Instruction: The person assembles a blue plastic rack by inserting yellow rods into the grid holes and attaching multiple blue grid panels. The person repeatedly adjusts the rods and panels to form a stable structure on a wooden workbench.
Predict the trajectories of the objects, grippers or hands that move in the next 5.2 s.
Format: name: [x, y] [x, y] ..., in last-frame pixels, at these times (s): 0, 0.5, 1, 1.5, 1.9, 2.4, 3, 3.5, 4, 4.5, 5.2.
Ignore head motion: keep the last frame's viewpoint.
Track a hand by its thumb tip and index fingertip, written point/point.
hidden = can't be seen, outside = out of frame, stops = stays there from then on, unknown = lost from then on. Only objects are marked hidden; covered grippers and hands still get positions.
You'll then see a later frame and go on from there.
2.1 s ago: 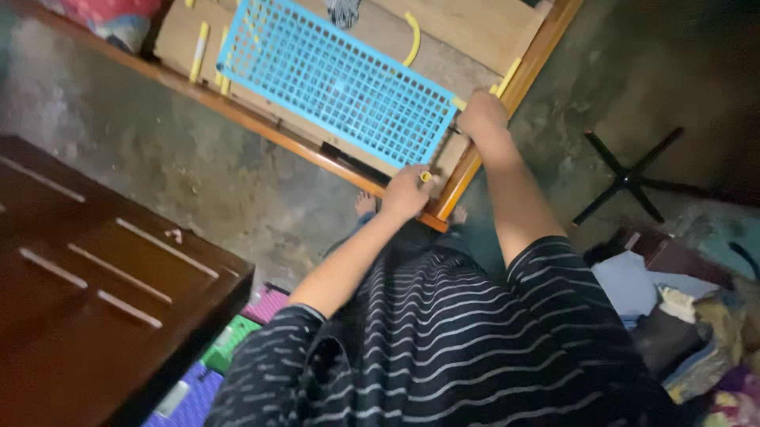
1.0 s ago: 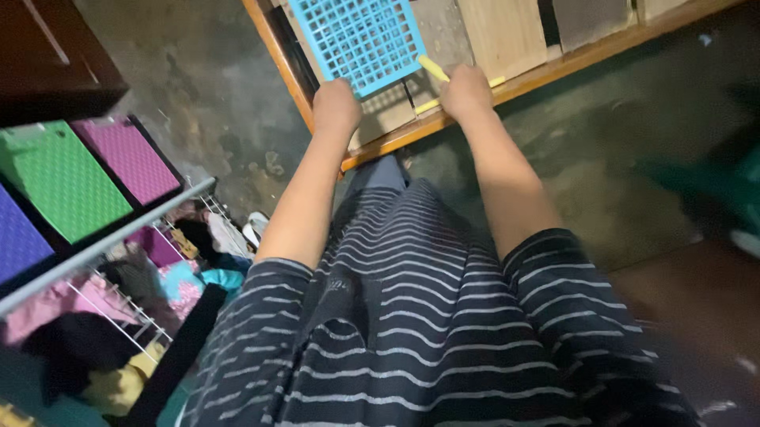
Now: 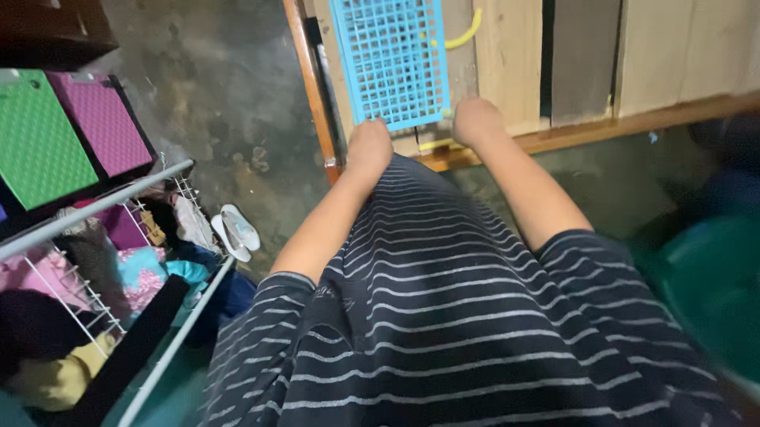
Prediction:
blue plastic rack with yellow legs: [391, 53] [416, 63] [430, 63] [420, 71] [428, 60] [422, 54] [407, 41] [408, 33] [405, 26] [406, 24] [385, 22]
right hand: [461, 124]/[467, 118] [465, 149]/[467, 150] [461, 155]/[472, 153] [468, 157]/[475, 152] [461, 154]/[458, 151] [454, 162]/[460, 164] [448, 145]/[461, 145] [452, 132]/[455, 133] [444, 135]/[446, 140] [436, 148]/[446, 147] [448, 151]/[457, 141]

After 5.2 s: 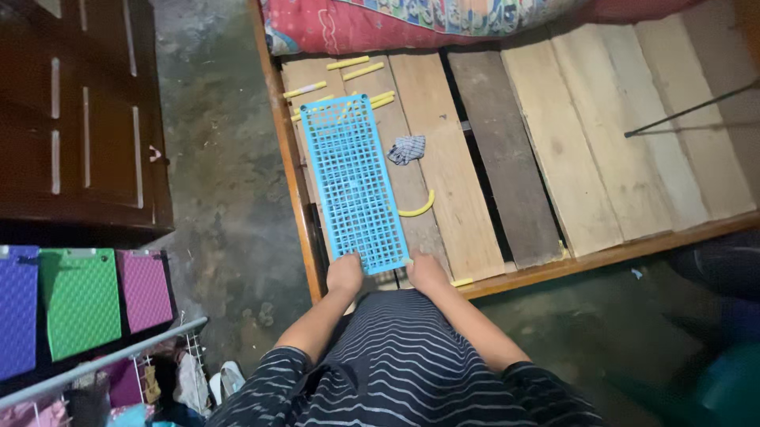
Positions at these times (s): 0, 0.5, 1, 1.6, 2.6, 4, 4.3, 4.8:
blue plastic rack with yellow legs: [354, 184] [356, 183] [354, 184] [320, 154] [294, 154] [420, 162] [452, 156] [366, 153]
left hand: [356, 262]/[355, 263] [359, 267]/[360, 266] [364, 270]/[362, 271] [372, 234]/[366, 216] [263, 118]/[270, 127] [237, 104]/[236, 106] [272, 159]/[264, 151] [295, 167]/[313, 150]
right hand: [408, 265]/[413, 258] [412, 267]/[416, 262] [413, 268]/[414, 262] [363, 216]/[374, 214] [444, 267]/[446, 269] [524, 201]/[527, 198] [507, 211]/[510, 207] [444, 243]/[451, 227]

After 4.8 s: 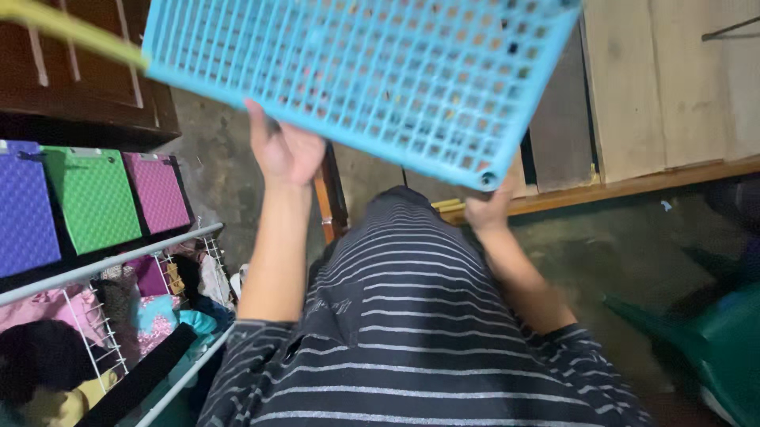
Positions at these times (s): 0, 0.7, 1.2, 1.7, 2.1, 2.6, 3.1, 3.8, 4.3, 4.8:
blue plastic rack with yellow legs: [356, 71] [214, 138] [196, 124] [231, 136] [244, 148] [247, 155] [240, 137] [345, 135] [362, 170] [327, 174]
straight yellow rod: outside outside outside outside outside outside outside [509, 215] [392, 236] [40, 285]
straight yellow rod: outside outside outside outside outside [364, 41] [413, 74] [548, 213] [500, 185] [336, 128]
left hand: [259, 104]/[283, 74] [249, 171]/[217, 153] [253, 160]/[222, 144] [275, 167]/[249, 157] [279, 174]/[255, 166] [279, 177]/[256, 171] [279, 164]/[257, 156] [352, 190]/[347, 158] [327, 180]/[338, 168] [307, 212]/[319, 222]
right hand: [466, 184]/[476, 164] [445, 177]/[453, 168] [423, 113]/[434, 107] [383, 53]/[384, 35] [379, 37]/[376, 24] [345, 45]/[340, 37] [408, 40]/[410, 34] [553, 161]/[538, 157] [467, 160]/[468, 142] [306, 165]/[306, 136]

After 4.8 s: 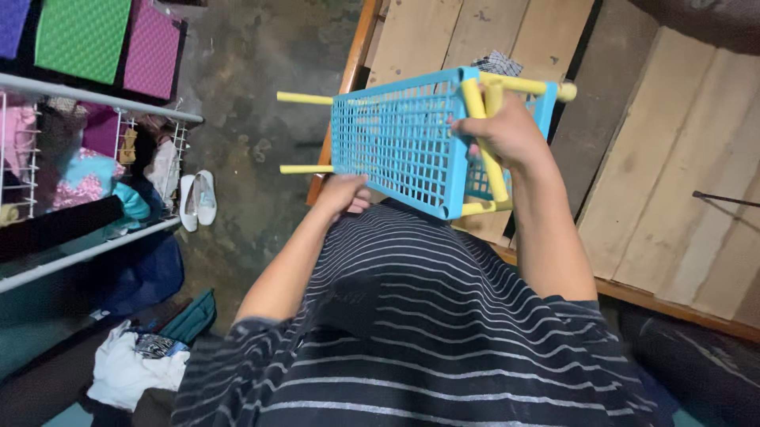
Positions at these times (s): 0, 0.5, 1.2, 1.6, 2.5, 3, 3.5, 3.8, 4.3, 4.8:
blue plastic rack with yellow legs: [422, 142] [448, 64] [395, 79] [396, 76] [402, 59] [399, 66] [389, 64] [394, 67] [390, 74] [398, 67]
straight yellow rod: [486, 140] [427, 157] [473, 214] [439, 197] [385, 188] [463, 140] [455, 191] [414, 209] [389, 211] [351, 202]
straight yellow rod: [493, 107] [420, 180] [496, 199] [471, 231] [393, 242] [471, 195] [473, 216] [417, 232] [409, 234] [359, 206]
left hand: [366, 173]/[368, 185] [391, 97]/[386, 61] [360, 64]/[367, 58] [332, 52]/[354, 54] [344, 43]/[357, 49] [344, 37]/[355, 46] [337, 47]/[347, 50] [341, 46]/[350, 50] [340, 50]/[350, 54] [347, 55]/[356, 54]
right hand: [455, 127]/[458, 105] [444, 156]/[429, 128] [459, 168]/[453, 152] [444, 214]/[442, 181] [422, 193]/[429, 164] [488, 148]/[460, 142] [451, 168]/[462, 150] [437, 181]/[434, 164] [428, 188]/[417, 167] [395, 183]/[396, 147]

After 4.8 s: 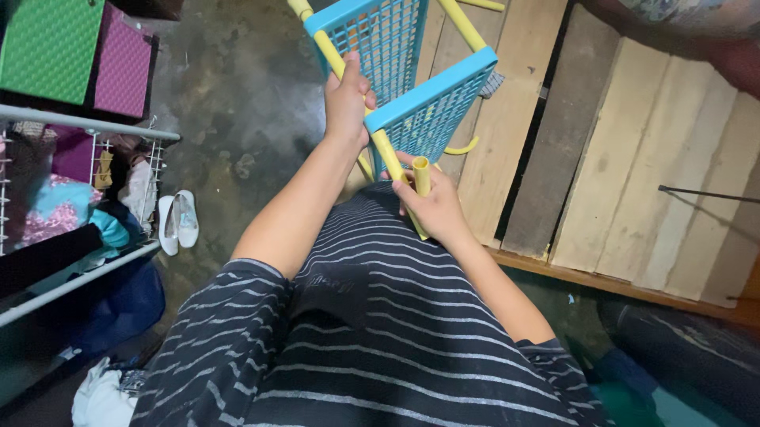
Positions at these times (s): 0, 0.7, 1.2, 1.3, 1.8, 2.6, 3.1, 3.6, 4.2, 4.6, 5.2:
blue plastic rack with yellow legs: [401, 74] [396, 78] [404, 85] [403, 85] [416, 69] [452, 105] [521, 183] [527, 172] [398, 105] [393, 114] [389, 104]
straight yellow rod: [399, 180] [393, 164] [410, 189] [409, 191] [426, 204] [421, 204] [489, 237] [508, 253] [416, 211] [406, 207] [413, 202]
straight yellow rod: [422, 178] [408, 169] [447, 139] [454, 122] [379, 97] [406, 158] [506, 174] [507, 179] [358, 153] stops
left hand: [353, 57]/[360, 57] [351, 69]/[355, 72] [362, 79]/[352, 72] [361, 80]/[336, 68] [363, 78]/[379, 81] [397, 98]/[411, 111] [518, 150]/[524, 162] [511, 139]/[526, 151] [330, 106]/[357, 127] [333, 111]/[356, 130] [329, 114]/[351, 132]
right hand: [395, 184]/[398, 149] [392, 180]/[390, 163] [424, 152]/[436, 140] [441, 136]/[446, 123] [388, 120]/[399, 107] [411, 209]/[423, 186] [463, 242]/[489, 202] [500, 284]/[517, 250] [420, 211]/[411, 204] [410, 219]/[413, 203] [406, 200]/[417, 223]

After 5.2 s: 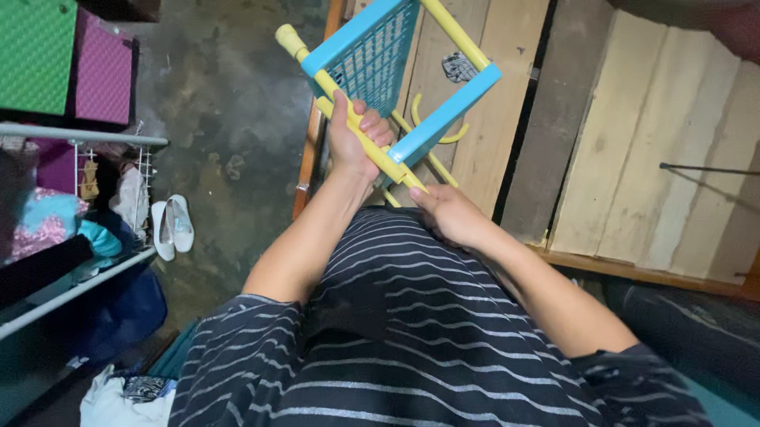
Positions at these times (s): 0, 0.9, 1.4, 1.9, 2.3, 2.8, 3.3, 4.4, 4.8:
blue plastic rack with yellow legs: [398, 81] [424, 127] [429, 163] [389, 73] [410, 70] [416, 95] [357, 86] [600, 175] [600, 175]
straight yellow rod: [420, 190] [458, 213] [453, 237] [428, 214] [408, 195] [393, 207] [316, 205] [371, 221] [371, 221]
straight yellow rod: [360, 140] [436, 152] [452, 174] [355, 122] [447, 131] [459, 139] [453, 161] [447, 176] [431, 193]
left hand: [331, 90]/[355, 111] [426, 106]/[437, 127] [452, 134]/[455, 153] [356, 91]/[371, 109] [326, 89]/[326, 88] [303, 98]/[292, 82] [251, 62]/[241, 54] [415, 182]/[415, 175] [409, 161]/[411, 168]
right hand: [413, 187]/[423, 212] [460, 206]/[465, 227] [457, 223]/[464, 225] [380, 163]/[385, 134] [461, 150]/[437, 154] [462, 156]/[442, 155] [443, 180]/[431, 171] [470, 175]/[459, 169] [439, 213]/[437, 204]

